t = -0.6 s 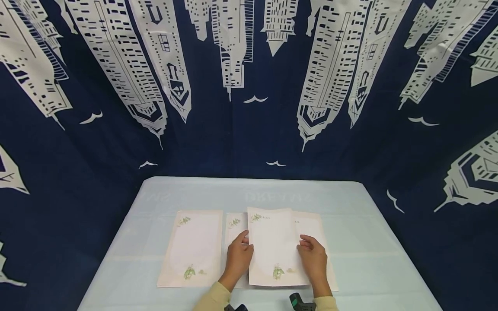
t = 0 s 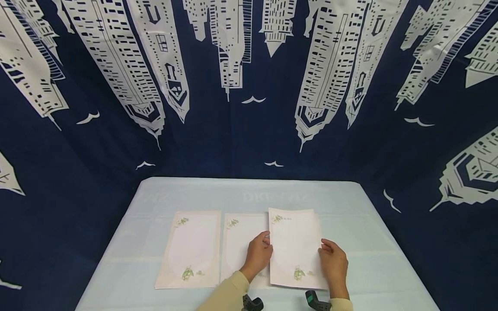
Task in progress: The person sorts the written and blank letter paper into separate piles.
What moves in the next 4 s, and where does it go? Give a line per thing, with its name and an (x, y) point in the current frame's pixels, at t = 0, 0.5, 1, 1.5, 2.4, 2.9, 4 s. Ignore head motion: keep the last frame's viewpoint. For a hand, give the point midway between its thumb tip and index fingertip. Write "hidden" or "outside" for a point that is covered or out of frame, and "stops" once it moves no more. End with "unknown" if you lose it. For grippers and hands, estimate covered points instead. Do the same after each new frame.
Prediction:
blank floral letter paper: (243, 248) (243, 248) (243, 248) (243, 248) (243, 248) (244, 249) (222, 236)
left hand: (276, 239) (283, 250) (270, 237) (240, 232) (231, 238) (231, 239) (203, 232)
right hand: (328, 245) (332, 248) (329, 245) (294, 240) (276, 241) (275, 241) (254, 227)

